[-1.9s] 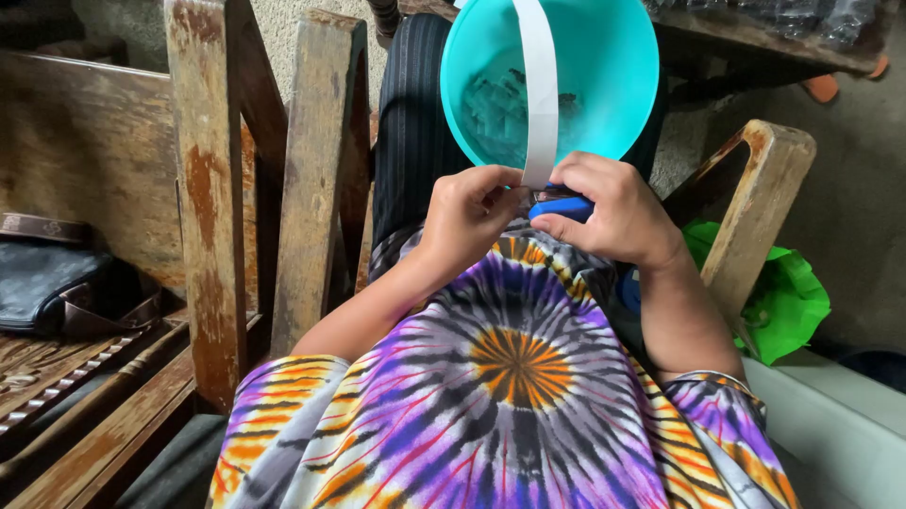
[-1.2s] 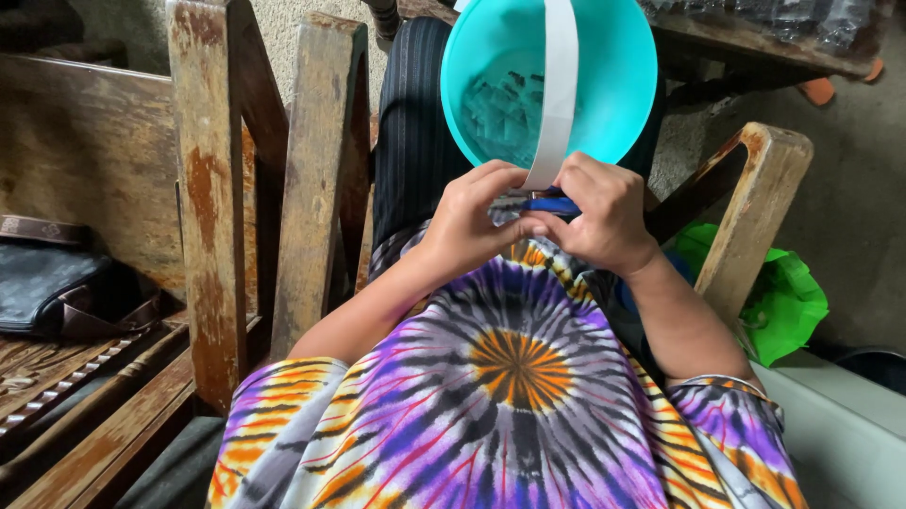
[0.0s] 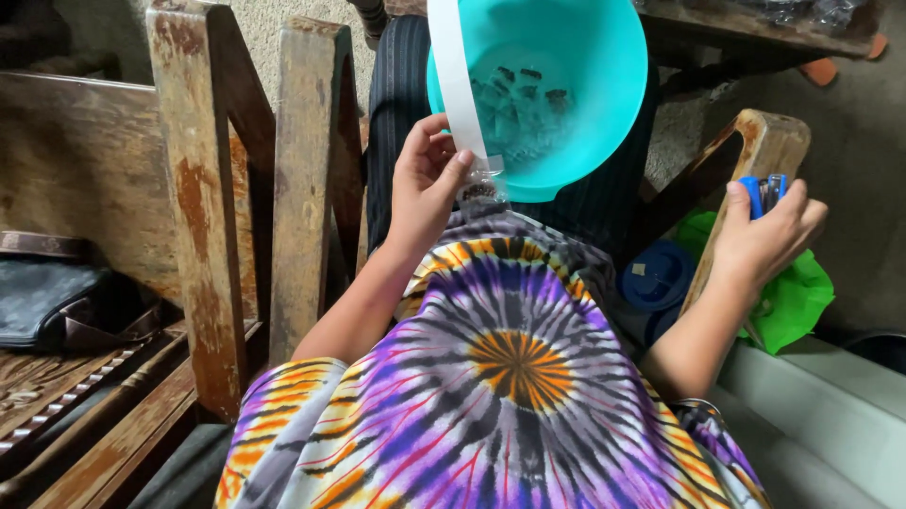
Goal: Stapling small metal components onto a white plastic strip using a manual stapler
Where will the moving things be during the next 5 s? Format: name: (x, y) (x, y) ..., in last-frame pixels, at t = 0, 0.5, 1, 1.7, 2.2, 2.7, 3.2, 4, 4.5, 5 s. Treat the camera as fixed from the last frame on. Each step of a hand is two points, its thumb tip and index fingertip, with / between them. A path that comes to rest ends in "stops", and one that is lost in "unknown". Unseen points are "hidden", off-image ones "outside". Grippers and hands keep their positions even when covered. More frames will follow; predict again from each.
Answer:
blue stapler: (762, 195) (761, 221) stops
white strip with stapled packets: (454, 88) (476, 87) (465, 85) (462, 83) (464, 83) (463, 81) (458, 65) (451, 72) (465, 80) (469, 77)
small clear packet of dark pieces: hidden hidden hidden hidden hidden hidden hidden (580, 161) (580, 160) (545, 171)
left hand: (468, 152)/(460, 123) (498, 167)/(483, 131) (480, 168)/(478, 130) (479, 171)/(478, 143) (479, 166)/(475, 134) (474, 166)/(471, 136) (490, 180)/(481, 138) (478, 172)/(460, 123) (484, 175)/(472, 132) (541, 190)/(535, 137)
right hand: (733, 184)/(796, 182) (539, 224)/(582, 163) (506, 210)/(504, 186) (556, 111)/(547, 97) (521, 124)/(522, 80) (555, 69)/(552, 76) (587, 143)/(584, 144) (571, 148)/(569, 151) (583, 148)/(579, 151) (562, 196)/(576, 147)

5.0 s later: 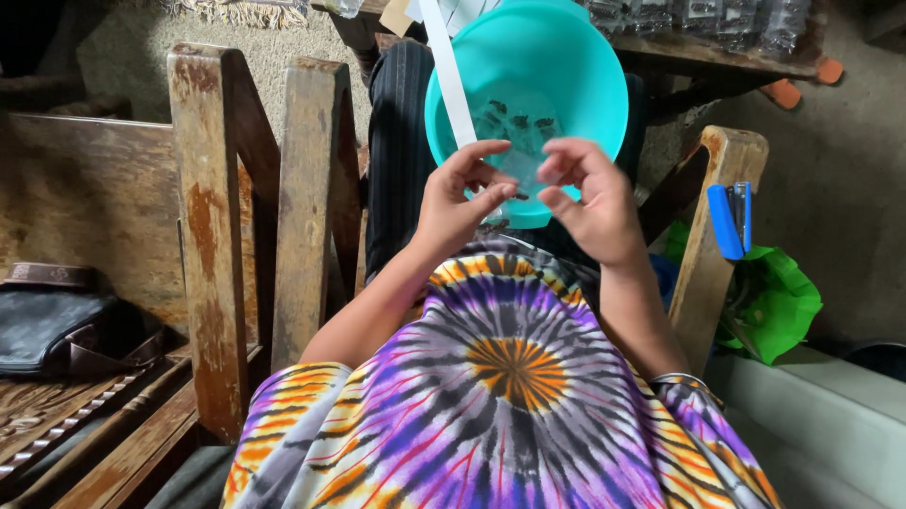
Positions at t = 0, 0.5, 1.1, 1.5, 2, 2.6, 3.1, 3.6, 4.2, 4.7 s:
small clear packet of dark pieces: (521, 173) (526, 172) (528, 173) (525, 164) (531, 184) (525, 194) (514, 188) (525, 201) (521, 199) (525, 208)
left hand: (519, 191)/(510, 143) (522, 185)/(510, 135) (523, 188)/(508, 133) (521, 188)/(508, 131) (520, 183)/(493, 160) (523, 187)/(522, 184) (524, 186)/(523, 164) (520, 188)/(526, 183) (513, 188)/(515, 189) (524, 197)/(524, 197)
right hand: (536, 193)/(547, 150) (531, 181)/(531, 183) (534, 176)/(536, 180) (534, 173)/(552, 147) (553, 175)/(578, 176) (541, 185)/(553, 172) (538, 182)/(542, 178) (536, 187)/(541, 185) (536, 189)/(543, 171) (534, 191)/(533, 189)

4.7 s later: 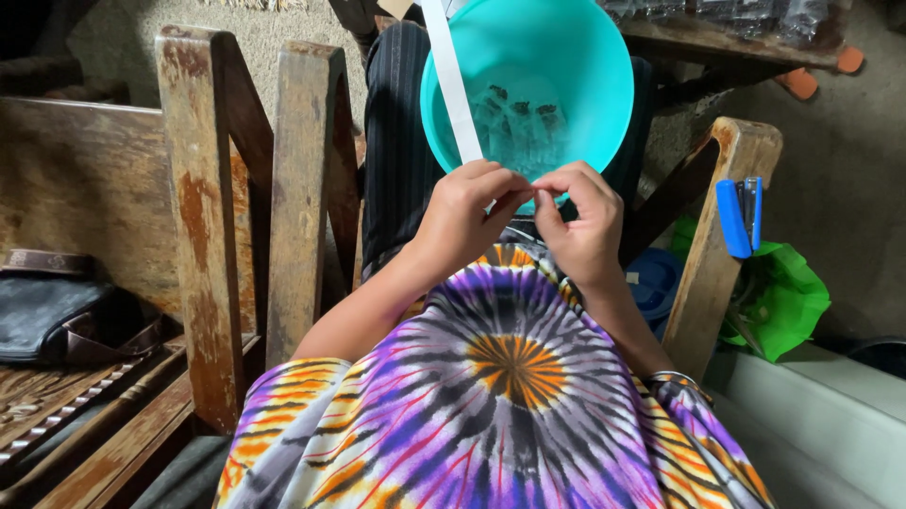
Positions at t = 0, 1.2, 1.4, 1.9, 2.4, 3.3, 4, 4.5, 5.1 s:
small clear packet of dark pieces: (528, 204) (528, 199) (534, 195) (522, 202) (541, 199) (534, 197) (537, 187) (537, 193) (535, 198)
left hand: (527, 192)/(527, 192) (519, 189)/(523, 185) (532, 187)/(540, 177) (503, 182)/(503, 186) (521, 196)/(545, 186) (527, 190)/(539, 176) (528, 184)/(533, 174) (530, 185)/(536, 181) (530, 187)/(534, 185)
right hand: (537, 186)/(536, 184) (542, 183)/(545, 184) (543, 182)/(546, 183) (540, 191)/(542, 192) (556, 182)/(556, 188) (548, 192)/(552, 185) (542, 186)/(547, 167) (547, 185)/(545, 178) (544, 183)/(542, 184)

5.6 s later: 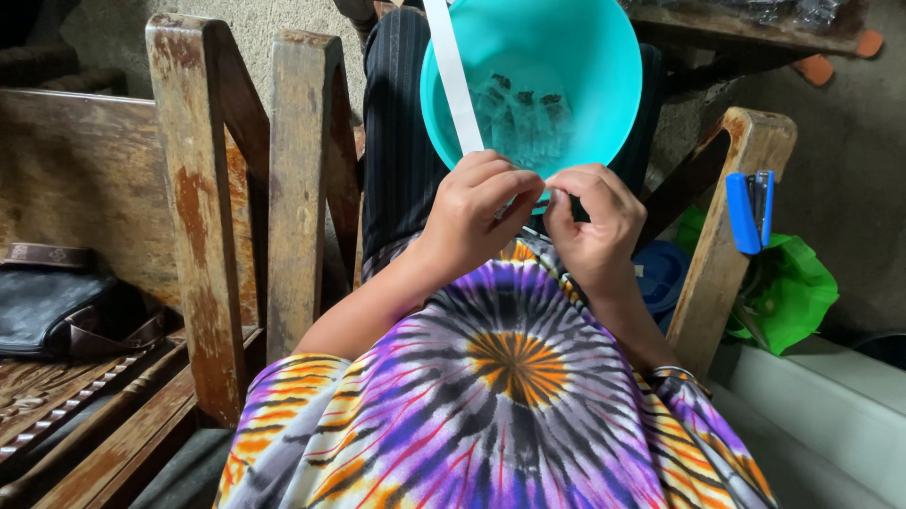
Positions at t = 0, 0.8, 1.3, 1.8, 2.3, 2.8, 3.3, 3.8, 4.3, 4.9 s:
white strip with stapled packets: (452, 71) (452, 71) (452, 71) (452, 71) (442, 94) (471, 93) (468, 95) (476, 95) stops
small clear packet of dark pieces: (542, 199) (534, 192) (535, 184) (544, 161) (497, 166) (495, 173) (493, 176) (495, 175) (497, 174) (503, 176)
left hand: (537, 187)/(540, 191) (522, 179)/(528, 180) (527, 173)/(530, 175) (448, 150)/(448, 134) (452, 168)/(471, 140) (468, 159)/(486, 144) (477, 163)/(483, 144) (482, 165)/(484, 142) (483, 161)/(488, 138) (492, 162)/(490, 159)
right hand: (555, 181)/(547, 185) (550, 175)/(547, 173) (543, 174)/(543, 174) (573, 149)/(570, 155) (519, 152)/(515, 150) (511, 158)/(508, 159) (510, 162)/(507, 163) (511, 164)/(509, 163) (516, 160)/(513, 161) (516, 158)/(517, 162)

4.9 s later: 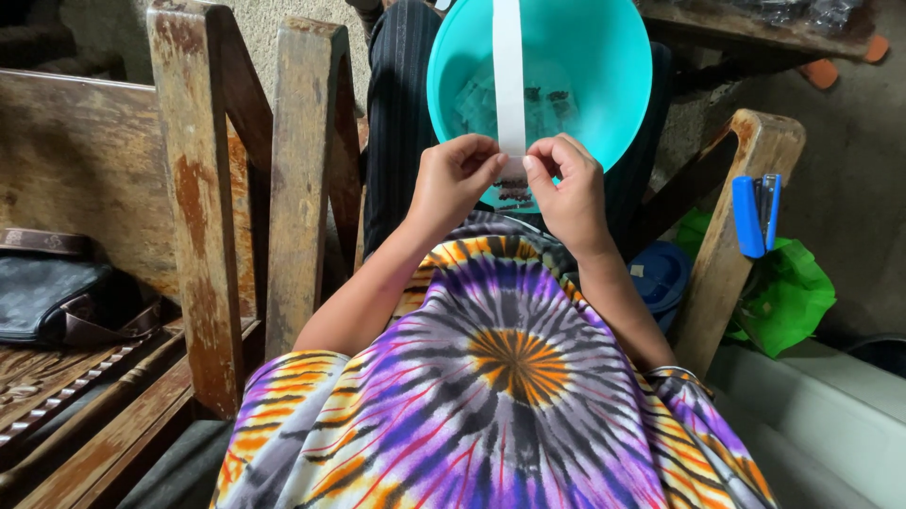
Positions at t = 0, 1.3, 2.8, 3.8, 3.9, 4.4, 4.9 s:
blue stapler: (755, 215) (755, 215) (565, 175) (547, 185) (543, 185) (538, 195) (747, 172)
white strip with stapled packets: (508, 88) (505, 70) (533, 63) (546, 63) (549, 63) (566, 60) (406, 65)
small clear packet of dark pieces: (514, 173) (509, 165) (516, 174) hidden hidden hidden (447, 146)
left hand: (503, 158)/(501, 155) (492, 153)/(493, 151) (499, 159)/(503, 155) (520, 180)/(513, 159) (549, 233)/(528, 157) (542, 218)/(537, 161) (417, 120)/(416, 101)
right hand: (528, 155)/(529, 159) (650, 140)/(651, 131) (532, 202)/(558, 145) (507, 199)/(551, 168) (508, 200)/(552, 165) (509, 216)/(555, 179) (709, 171)/(773, 154)

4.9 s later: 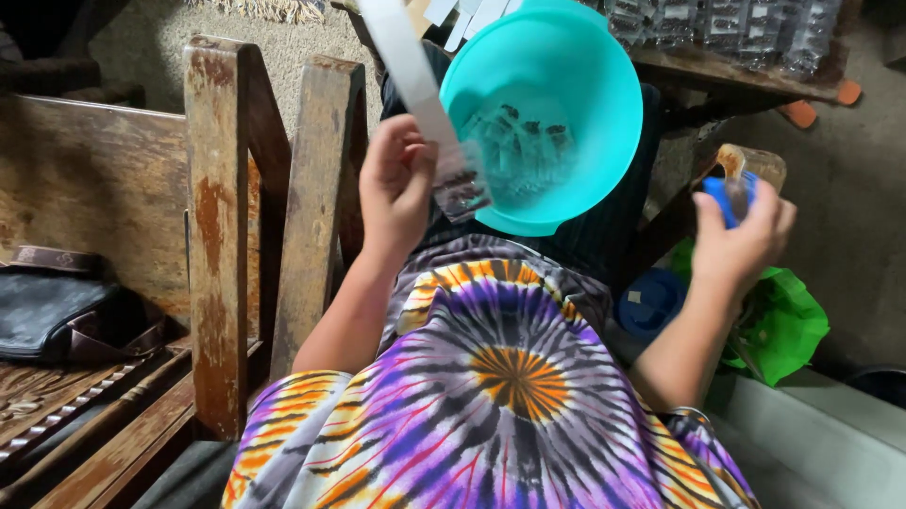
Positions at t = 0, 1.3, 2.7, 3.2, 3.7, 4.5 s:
blue stapler: (732, 198) (753, 237) stops
white strip with stapled packets: (420, 96) (514, 110) (596, 98) stops
small clear packet of dark pieces: (456, 168) (524, 187) (602, 156) (604, 154) (604, 154) hidden
left hand: (428, 145)/(428, 127) (506, 159)/(504, 140) (492, 123)/(500, 132) (495, 134)/(498, 137) (513, 124)/(537, 129) (552, 190)/(570, 112)
right hand: (697, 198)/(756, 182) (522, 226)/(528, 177) (618, 191)/(645, 165) (621, 206)/(649, 180) (610, 207)/(623, 182) (550, 195)/(562, 192)

